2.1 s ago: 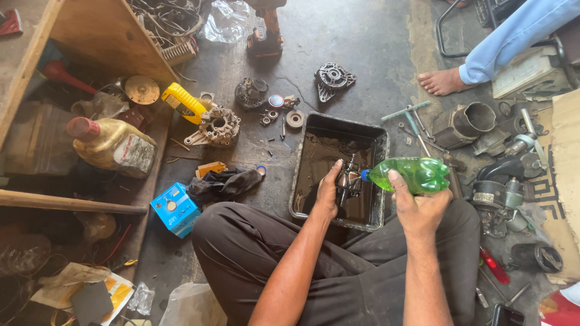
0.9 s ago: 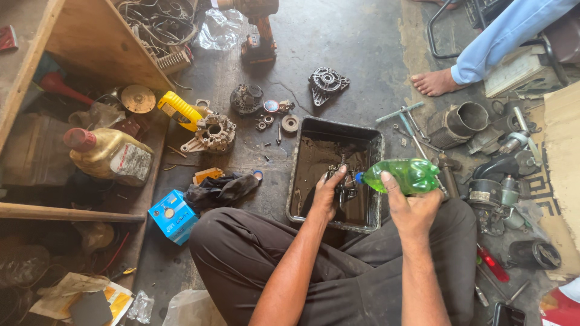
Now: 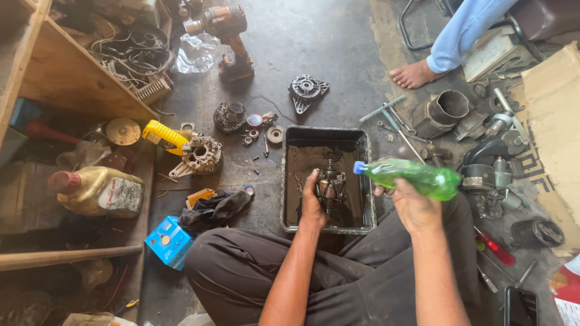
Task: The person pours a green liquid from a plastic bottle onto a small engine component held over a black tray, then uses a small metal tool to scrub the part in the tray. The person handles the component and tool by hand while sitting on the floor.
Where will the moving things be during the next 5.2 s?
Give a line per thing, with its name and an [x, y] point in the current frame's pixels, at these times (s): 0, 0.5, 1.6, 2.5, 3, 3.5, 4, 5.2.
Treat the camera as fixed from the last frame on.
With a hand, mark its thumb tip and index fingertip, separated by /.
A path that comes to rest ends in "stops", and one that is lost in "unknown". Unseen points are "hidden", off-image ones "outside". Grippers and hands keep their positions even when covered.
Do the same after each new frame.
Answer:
green plastic bottle with blue cap: [411, 177] [389, 180] [387, 180] [387, 179] [390, 180] [393, 175] [396, 177] [399, 177]
left hand: [313, 171]/[325, 175] [317, 171]/[325, 179] [317, 171]/[332, 174] [320, 172]/[333, 176] [318, 172]/[327, 177] [326, 173]/[336, 176] [328, 173]/[338, 176] [335, 179]/[335, 176]
right hand: [395, 180]/[391, 160] [368, 179]/[371, 173] [368, 176]/[374, 173] [370, 178]/[376, 174] [371, 177]/[376, 173] [374, 174]/[381, 170] [377, 172]/[383, 167] [380, 172]/[389, 167]

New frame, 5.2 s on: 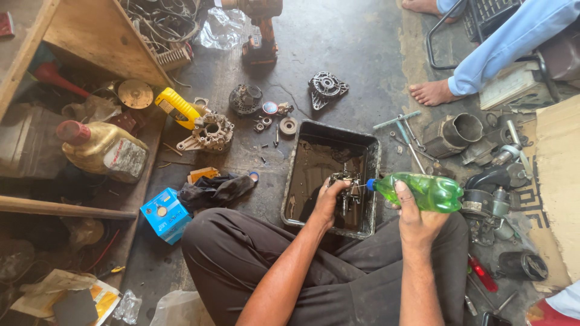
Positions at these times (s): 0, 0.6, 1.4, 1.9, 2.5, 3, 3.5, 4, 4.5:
green plastic bottle with blue cap: [419, 192] [412, 203] [405, 201] [405, 198] [405, 187] [401, 186] [393, 189] [392, 191] [397, 190]
left hand: [346, 182]/[346, 179] [333, 174]/[341, 176] [333, 175]/[340, 176] [334, 171]/[345, 172] [327, 172]/[346, 175] stops
right hand: [400, 183]/[409, 180] [393, 197]/[396, 193] [387, 196]/[395, 191] [389, 192]/[397, 186] [387, 180]/[397, 174] [382, 178]/[389, 177] [375, 183]/[386, 179] [372, 184]/[379, 181] [378, 185]/[387, 182]

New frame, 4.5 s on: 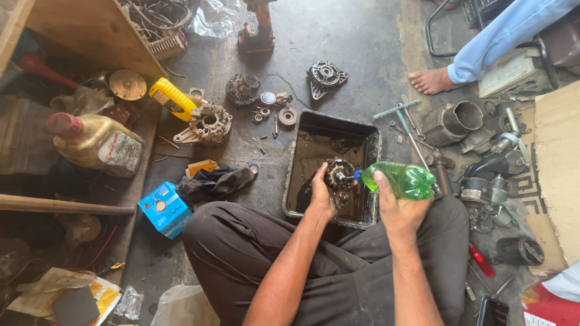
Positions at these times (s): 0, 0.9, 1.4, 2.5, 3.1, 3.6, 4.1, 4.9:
green plastic bottle with blue cap: [398, 179] [401, 180] [398, 181] [387, 183] [382, 184] [392, 185] [400, 183] [399, 184]
right hand: [379, 174]/[388, 171] [382, 172]/[391, 171] [378, 174]/[387, 175] [366, 176]/[372, 171] [362, 178]/[367, 176] [372, 179]/[380, 177] [381, 177]/[388, 176] [379, 179]/[386, 175]

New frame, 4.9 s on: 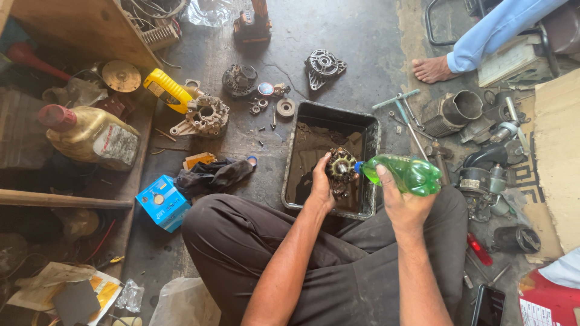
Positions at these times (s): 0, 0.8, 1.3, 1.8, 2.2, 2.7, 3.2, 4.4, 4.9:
green plastic bottle with blue cap: [401, 174] [399, 176] [399, 177] [402, 176] [429, 167] [457, 183] [409, 204] [416, 198] [417, 193]
left hand: [328, 152]/[345, 155] [327, 152]/[344, 154] [327, 153]/[344, 155] [339, 151]/[352, 156] [343, 156]/[354, 156] [332, 150]/[351, 152] [325, 149]/[347, 154] [327, 150]/[349, 156] [329, 152]/[349, 155]
right hand: [381, 169]/[389, 165] [379, 172]/[388, 168] [378, 171]/[387, 167] [381, 170]/[390, 167] [421, 162]/[425, 156] [445, 192]/[452, 164] [391, 200]/[399, 191] [398, 191]/[405, 185] [398, 188]/[404, 182]

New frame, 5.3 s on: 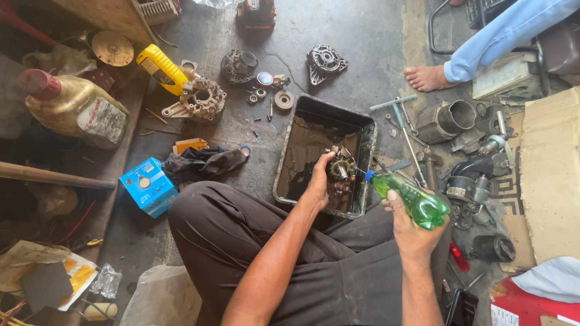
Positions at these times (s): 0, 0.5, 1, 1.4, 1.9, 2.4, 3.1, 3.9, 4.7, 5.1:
green plastic bottle with blue cap: [410, 198] [408, 200] [403, 193] [418, 194] [438, 183] [422, 182] [422, 182] [428, 185] [423, 191] [423, 190]
metal alternator rotor with shaft: [341, 168] [340, 167] [338, 165] [342, 162] [343, 160] [345, 169] [346, 174] [351, 174] stops
left hand: [331, 152]/[346, 157] [330, 151]/[346, 158] [325, 151]/[346, 160] [343, 165]/[348, 160] [359, 171]/[352, 154] [356, 189]/[340, 150] [344, 189]/[348, 151] [356, 195]/[352, 154] [363, 192]/[354, 158] [363, 193]/[356, 158]
right hand: [393, 192]/[399, 188] [391, 193]/[396, 188] [385, 186]/[393, 177] [401, 187]/[408, 176] [418, 177]/[427, 165] [404, 178]/[411, 170] [404, 176]/[411, 170] [411, 179]/[423, 171] [405, 183]/[415, 177] [403, 183]/[411, 177]

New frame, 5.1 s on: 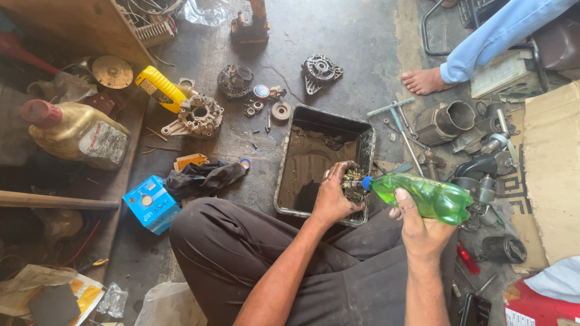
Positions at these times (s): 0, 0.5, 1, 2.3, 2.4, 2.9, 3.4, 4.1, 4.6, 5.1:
green plastic bottle with blue cap: [421, 197] [427, 196] [433, 194] [440, 193] [440, 194] [439, 192] [435, 197] [427, 198] stops
right hand: [401, 190]/[409, 183] [407, 188]/[415, 181] [415, 186]/[424, 178] [420, 185]/[429, 177] [421, 185]/[429, 178] [419, 186]/[427, 180] [417, 193]/[426, 185] [409, 193]/[419, 186] stops

